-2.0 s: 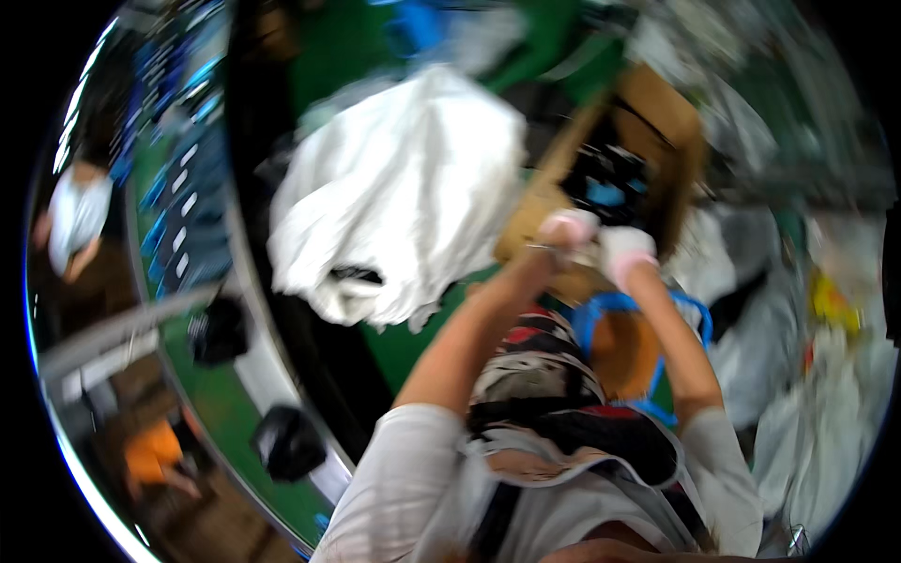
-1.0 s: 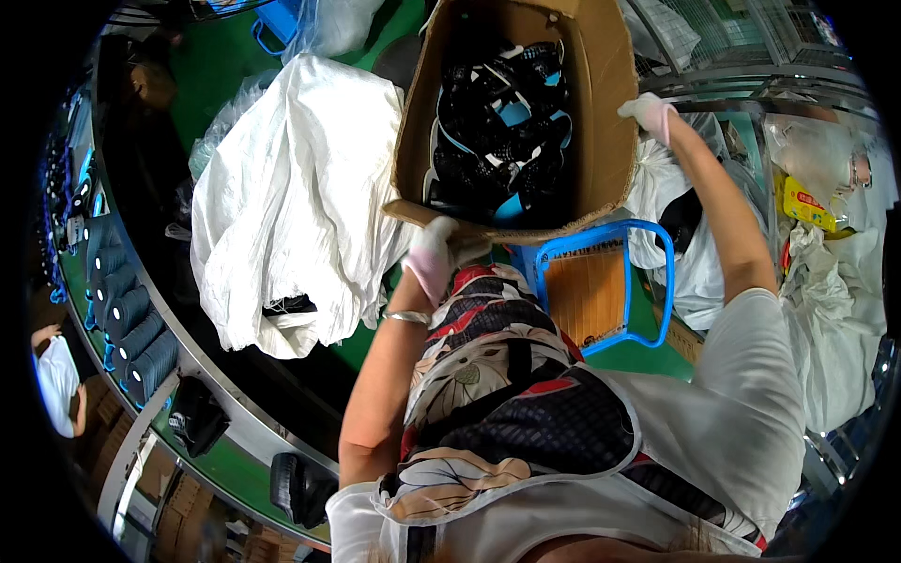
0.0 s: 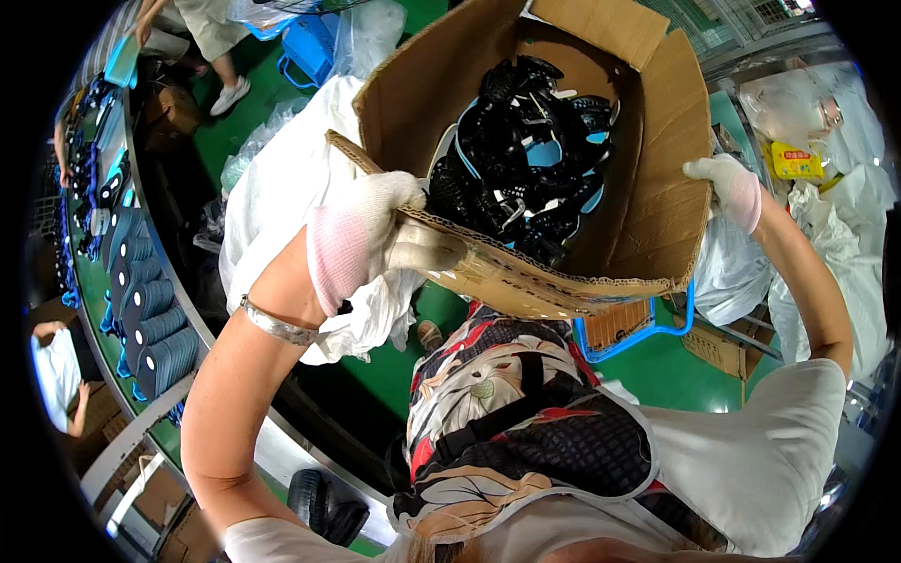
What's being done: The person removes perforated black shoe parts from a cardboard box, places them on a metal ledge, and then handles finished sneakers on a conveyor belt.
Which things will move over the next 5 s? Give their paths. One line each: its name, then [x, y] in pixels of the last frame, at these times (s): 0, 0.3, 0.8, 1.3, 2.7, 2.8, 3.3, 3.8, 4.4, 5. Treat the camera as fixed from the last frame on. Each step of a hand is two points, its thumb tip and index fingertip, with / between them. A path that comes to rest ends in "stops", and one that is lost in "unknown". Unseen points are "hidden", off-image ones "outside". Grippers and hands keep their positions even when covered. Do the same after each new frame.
open cardboard box: [528, 158] [513, 228] [416, 443] [379, 411] [357, 431] [365, 412] [331, 378] [327, 386] [334, 389] [320, 440]
left hand: [425, 206]/[440, 214] [383, 309]/[403, 314] [323, 539]/[269, 515] [185, 452]/[192, 439] [219, 503]/[210, 494] [240, 483]/[230, 475] [224, 437]/[227, 427] [252, 442]/[246, 430] [261, 445]/[244, 439] [282, 454]/[265, 453]
right hand: [687, 168]/[674, 175] [680, 261]/[664, 256] [684, 368]/[661, 358] [451, 479]/[449, 484] [545, 279]/[538, 254] [508, 309]/[481, 308] [452, 313]/[414, 308] [441, 272]/[397, 278] [446, 334]/[412, 334] [480, 384]/[462, 378]

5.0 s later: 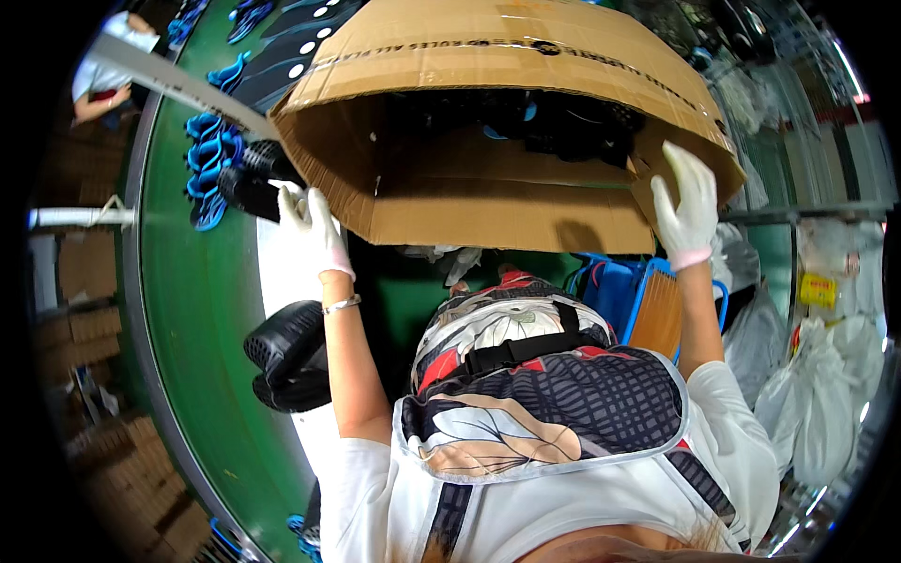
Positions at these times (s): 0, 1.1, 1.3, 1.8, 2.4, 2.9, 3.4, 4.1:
small blue chair with wooden backrest: [650, 310] [650, 310] [650, 310] [654, 341] [602, 403] [472, 414] [516, 370] [593, 282]
left hand: [315, 194]/[287, 189] [599, 377]/[598, 375] [616, 358]/[612, 357] [630, 296]/[628, 295] [620, 361]/[621, 358] [548, 448]/[548, 445] [465, 468]/[467, 461] [360, 471]/[370, 462]
right hand: [657, 181]/[663, 147] [504, 255]/[496, 247] [482, 251]/[477, 242] [405, 248]/[401, 240] [358, 241]/[355, 233] [446, 287]/[449, 279] [537, 270]/[544, 266] [580, 334]/[578, 331]

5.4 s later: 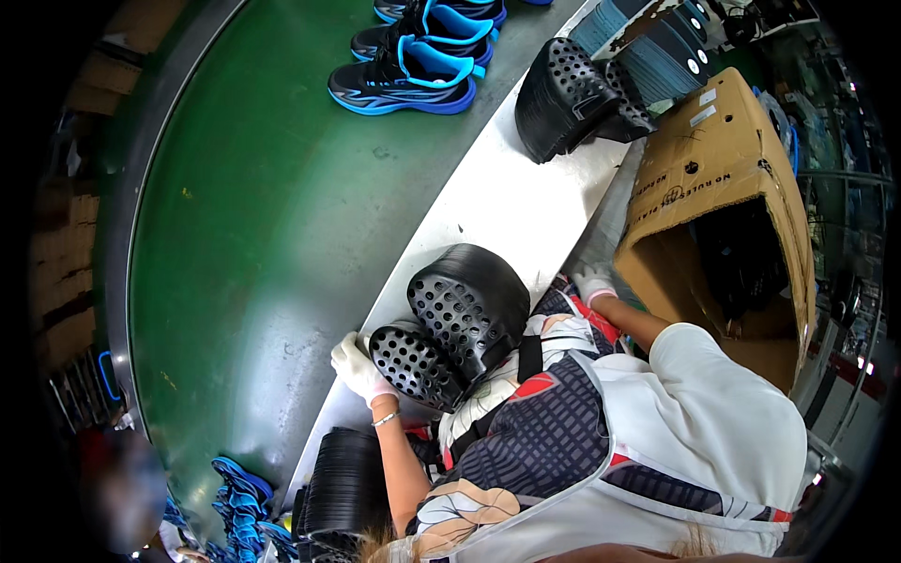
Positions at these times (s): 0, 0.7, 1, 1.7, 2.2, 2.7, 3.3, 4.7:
black perforated shoe insert: hidden hidden hidden hidden [709, 231] [670, 283] [548, 386] [528, 418]
left hand: [361, 343]/[352, 334] [350, 322]/[346, 316] [342, 318]/[337, 312] [347, 321]/[339, 316] [349, 313]/[341, 308] [329, 340]/[315, 322] [537, 429]/[456, 370] [520, 464]/[425, 375]
right hand: [570, 290]/[572, 277] [600, 284]/[594, 278] [704, 216]/[710, 204] [693, 143]/[716, 142] [712, 231]/[714, 219] [693, 276]/[683, 264] [597, 359]/[606, 360] [570, 432]/[587, 391]

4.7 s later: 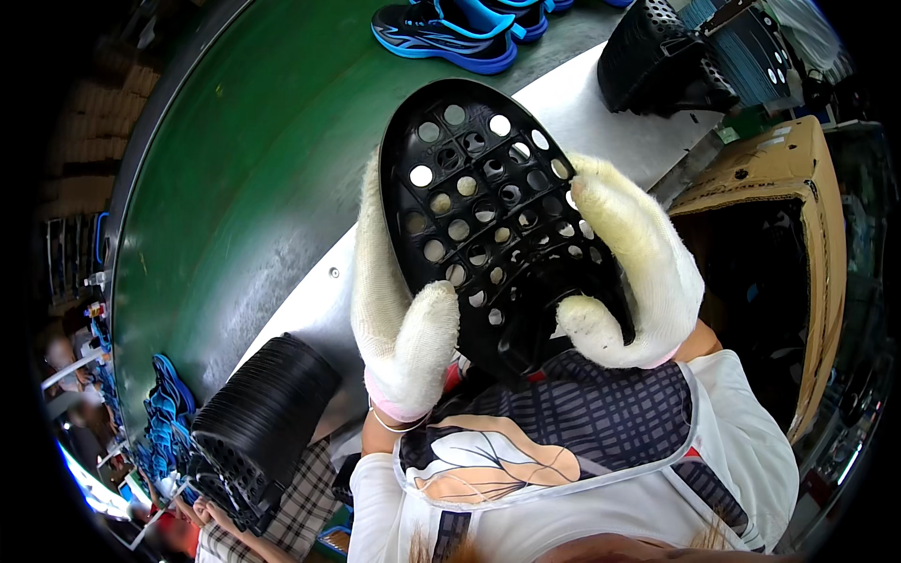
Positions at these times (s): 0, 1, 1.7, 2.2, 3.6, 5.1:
black perforated shoe insert: [486, 218] [483, 225] [466, 277] [343, 394] [333, 328] [238, 480]
left hand: [447, 286]/[389, 155] [440, 289]/[387, 165] [415, 353]/[349, 224] [281, 443]/[342, 345] [371, 342]/[311, 326] [279, 505]/[231, 486]
right hand: [549, 312]/[572, 174] [542, 303]/[561, 179] [512, 357]/[520, 252] [443, 415]/[400, 366] [526, 224]/[493, 182] [533, 208]/[499, 171]

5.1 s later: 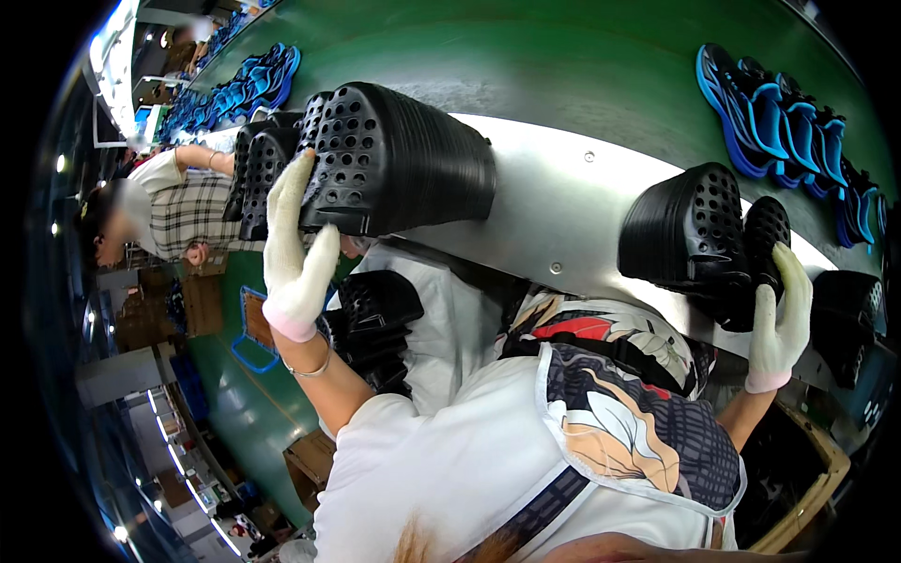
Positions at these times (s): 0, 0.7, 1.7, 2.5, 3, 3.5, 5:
black perforated shoe insert: [345, 158] hidden hidden [474, 79] stops
black perforated shoe insert: hidden hidden [703, 464] [778, 311] [824, 282] [816, 283] [759, 263]
left hand: [323, 229]/[309, 157] [609, 169]/[614, 127] [657, 170]/[672, 152] [828, 243]/[829, 233] [855, 197]/[845, 199] [851, 177]/[844, 194] [773, 139]/[796, 178]
right hand: [766, 290]/[778, 254] [770, 368]/[784, 347] [685, 465]/[702, 469] [816, 357]/[784, 286] [847, 348]/[851, 298] [838, 349]/[845, 296] [784, 342]/[806, 283]

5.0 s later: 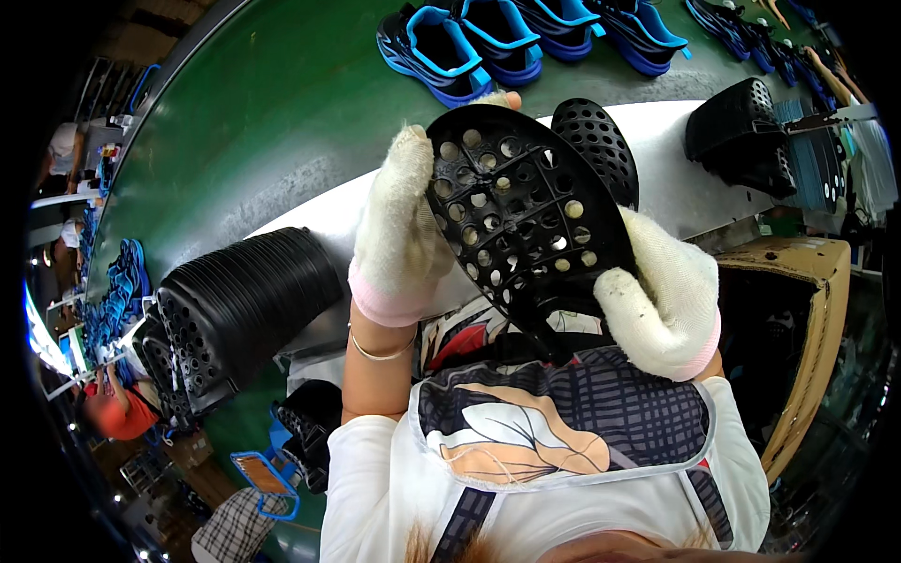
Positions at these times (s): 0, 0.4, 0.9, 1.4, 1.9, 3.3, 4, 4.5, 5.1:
black perforated shoe insert: [521, 222] [494, 229] [451, 311] [726, 122] [675, 139] stops
black perforated shoe insert: [543, 170] [543, 170] [543, 170] [543, 170] [543, 170] [549, 165] [578, 114] [377, 109] [414, 75]
left hand: [407, 127]/[504, 105] [360, 159]/[486, 118] [321, 139]/[365, 198] [435, 82]/[436, 37] [425, 123]/[437, 105] [436, 80]/[423, 70] [404, 69]/[409, 53] [307, 84]/[356, 48] [437, 116]/[419, 97]
right hand: [601, 277]/[585, 202] [564, 292]/[544, 223] [544, 359]/[518, 266] [758, 169]/[743, 125] [679, 161]/[687, 149] [589, 228]/[594, 177] [616, 223]/[633, 146] [455, 136]/[470, 103] [429, 64]/[459, 49]

